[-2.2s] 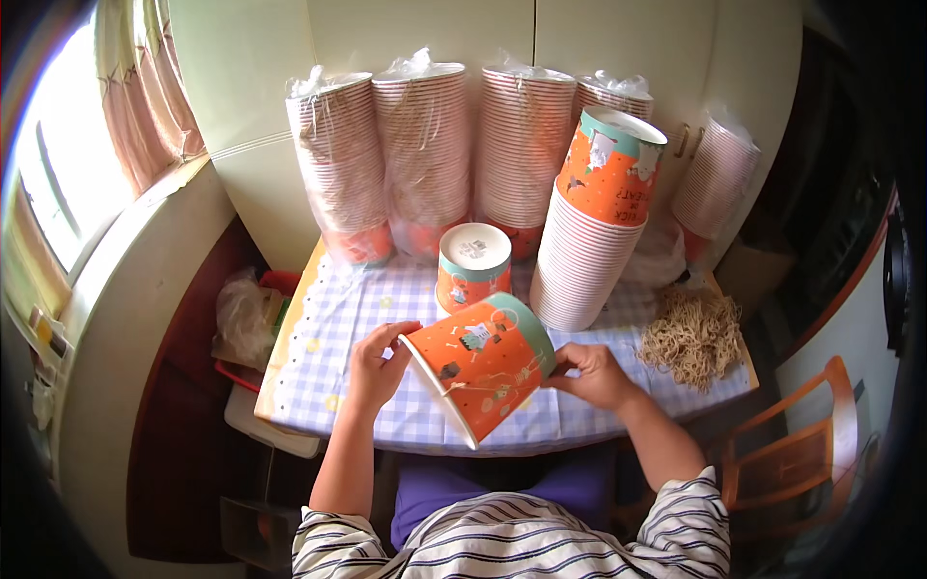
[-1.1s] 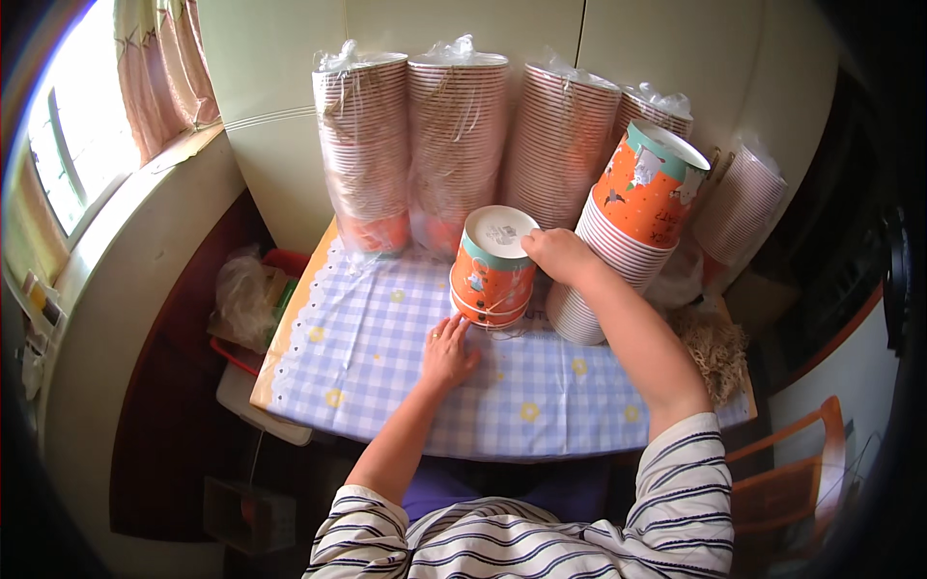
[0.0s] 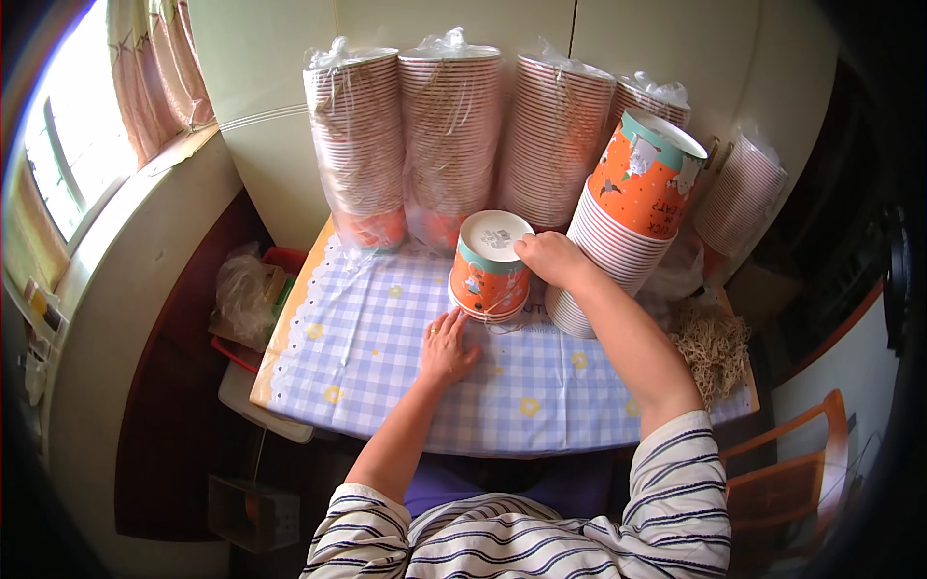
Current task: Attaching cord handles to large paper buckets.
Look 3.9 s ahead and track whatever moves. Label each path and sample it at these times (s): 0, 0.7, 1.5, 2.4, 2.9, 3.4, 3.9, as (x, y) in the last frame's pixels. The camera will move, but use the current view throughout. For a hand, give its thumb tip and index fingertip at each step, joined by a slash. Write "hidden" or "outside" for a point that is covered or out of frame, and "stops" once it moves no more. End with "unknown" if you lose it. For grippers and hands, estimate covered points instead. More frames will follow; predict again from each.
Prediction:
orange paper bucket with white interior: (646, 175) (646, 175) (641, 173) (657, 133) (692, 86) (698, 300) (563, 373)
right hand: (529, 252)/(529, 251) (528, 256)/(528, 253) (664, 165)/(683, 144) (687, 109)/(697, 106) (731, 61)/(737, 61) (728, 366)/(729, 358) (598, 415)/(590, 416)

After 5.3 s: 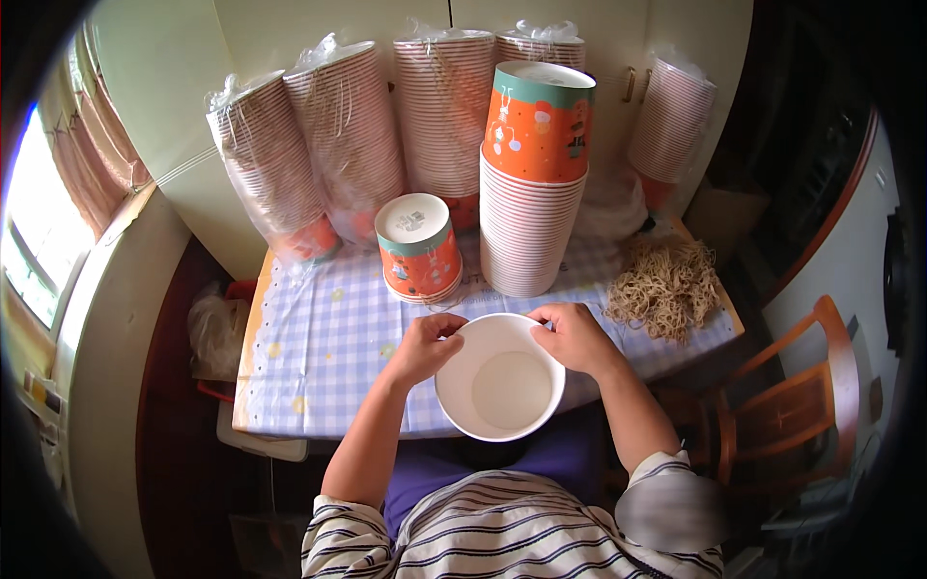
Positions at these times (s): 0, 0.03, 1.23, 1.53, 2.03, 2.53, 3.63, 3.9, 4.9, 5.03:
orange paper bucket with white interior: (498, 376) (498, 377) (499, 384) (499, 381) (498, 381) (498, 379) (507, 335) stops
left hand: (458, 338)/(467, 327) (458, 339)/(467, 327) (465, 340)/(464, 335) (470, 335)/(465, 329) (475, 336)/(465, 329) (475, 322)/(461, 335) (453, 326)/(440, 300) (432, 373)/(425, 361) (444, 397)/(445, 391) (444, 397)/(445, 391)
right hand: (536, 329)/(528, 325) (536, 328)/(528, 325) (537, 334)/(529, 328) (538, 333)/(531, 326) (537, 334)/(528, 327) (536, 331)/(526, 325) (554, 288)/(553, 265) (613, 326)/(617, 328) (609, 452)/(639, 439) (610, 451)/(639, 438)

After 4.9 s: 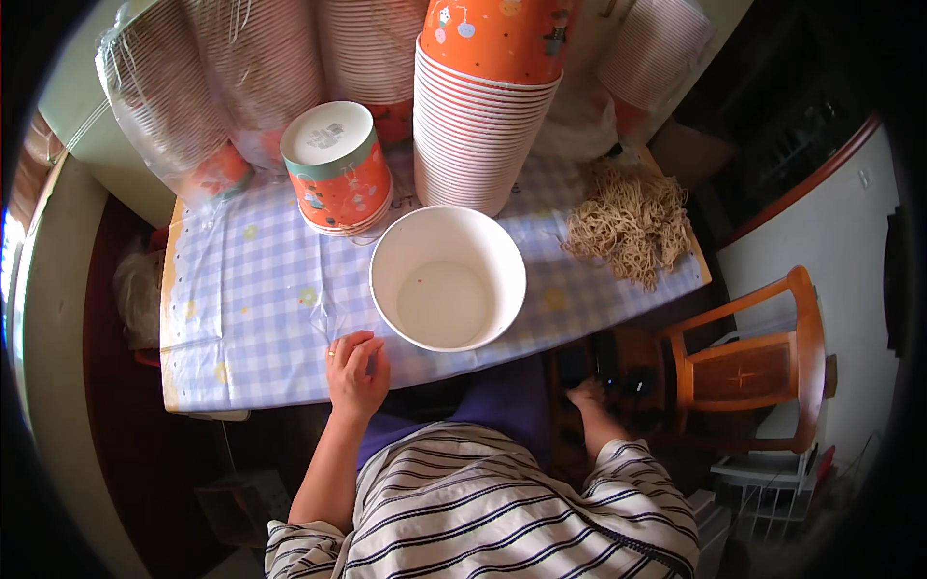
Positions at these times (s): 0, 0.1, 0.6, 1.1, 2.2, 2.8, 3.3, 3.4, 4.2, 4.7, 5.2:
tan cord piece: hidden hidden hidden hidden hidden hidden (575, 203) (598, 183) (685, 143) (479, 358) (465, 380)
left hand: (377, 350)/(377, 343) (377, 350)/(378, 343) (377, 351)/(378, 342) (378, 352)/(379, 343) (380, 350)/(380, 343) (380, 349)/(379, 343) (383, 350)/(381, 343) (383, 350)/(381, 343) (381, 351)/(380, 345) (446, 382)/(457, 379) (459, 386)/(467, 384)
right hand: (561, 390)/(593, 377) (563, 388)/(593, 376) (565, 385)/(590, 371) (563, 387)/(589, 374) (611, 264)/(612, 261) (560, 239)/(566, 233) (570, 180)/(570, 182) (608, 140)/(606, 141) (754, 17)/(741, 8) (500, 364)/(498, 360) (483, 387)/(478, 385)

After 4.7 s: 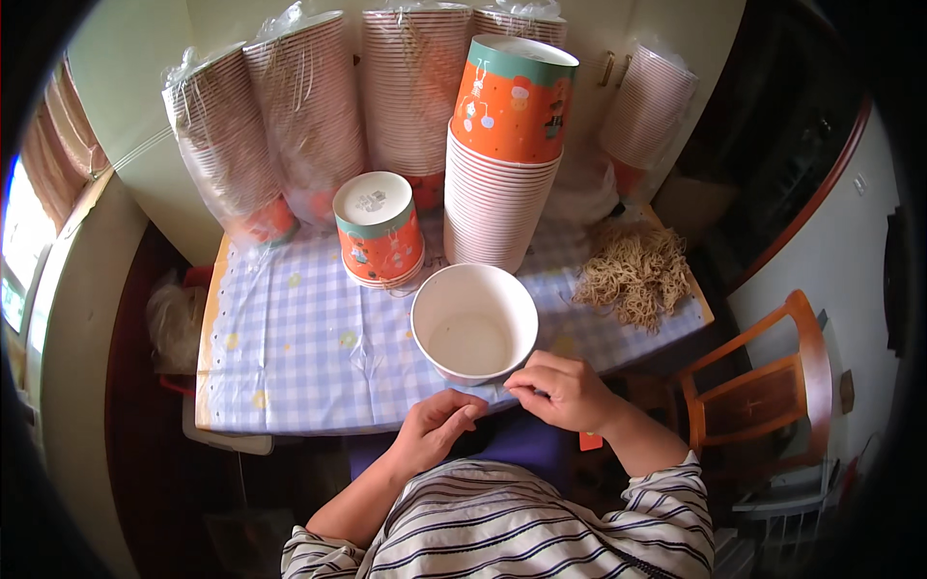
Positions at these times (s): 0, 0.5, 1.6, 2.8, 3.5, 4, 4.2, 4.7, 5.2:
orange paper bucket with white interior: (474, 323) (474, 323) (474, 323) (477, 331) (475, 330) (476, 329) (473, 330) (477, 335) (453, 312)
tan cord piece: (500, 385) (488, 407) (488, 426) (436, 290) (429, 292) (431, 291) (431, 293) (447, 320) (442, 376)
left hand: (472, 409)/(481, 408) (482, 413)/(489, 413) (481, 434)/(483, 424) (424, 301)/(424, 292) (412, 289)/(420, 287) (421, 291)/(428, 288) (425, 296)/(431, 297) (413, 320)/(419, 325) (402, 371)/(411, 373)
right hand: (517, 390)/(516, 386) (503, 412)/(499, 408) (497, 428)/(499, 420) (453, 291)/(456, 292) (444, 289)/(447, 292) (443, 290)/(445, 293) (438, 292)/(441, 295) (462, 329)/(459, 325) (445, 416)/(444, 407)

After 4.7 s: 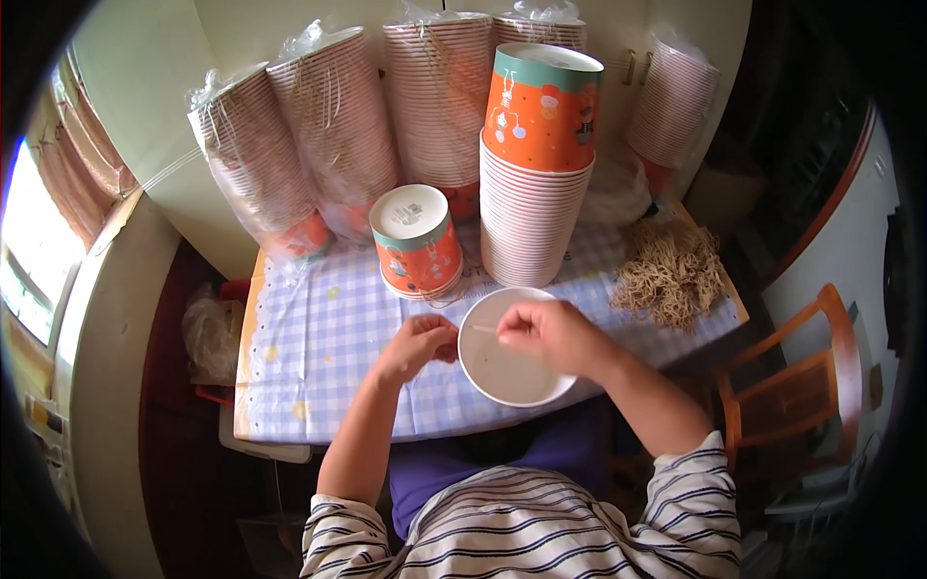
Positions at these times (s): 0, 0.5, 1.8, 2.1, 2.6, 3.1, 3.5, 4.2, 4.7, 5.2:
orange paper bucket with white interior: (517, 346) (483, 317) stops
tan cord piece: (487, 330) (482, 385) (484, 384) (487, 383) (482, 382) stops
left hand: (452, 331)/(458, 335) (442, 381)/(451, 383) (474, 410)/(474, 396) (476, 400)/(483, 376) (475, 395)/(479, 380) (478, 392)/(476, 392) stops
right hand: (502, 338)/(499, 335) (485, 425)/(484, 416) (488, 395)/(492, 390) (492, 398)/(496, 392) (487, 400)/(492, 396) (489, 392)/(490, 382) (486, 390)/(487, 379) (482, 394)/(478, 388) (486, 385)/(478, 383) (486, 385)/(480, 383)

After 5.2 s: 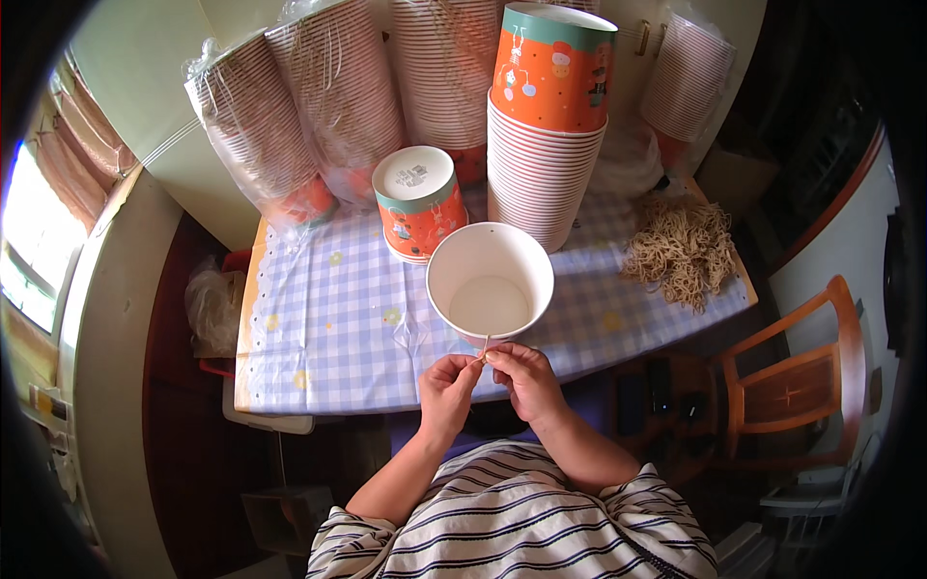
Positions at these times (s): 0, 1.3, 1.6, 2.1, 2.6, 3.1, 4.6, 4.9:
left hand: (476, 360)/(479, 365) (479, 364)/(472, 358) (478, 364)/(477, 353) (477, 363)/(471, 348) (477, 358)/(475, 349) stops

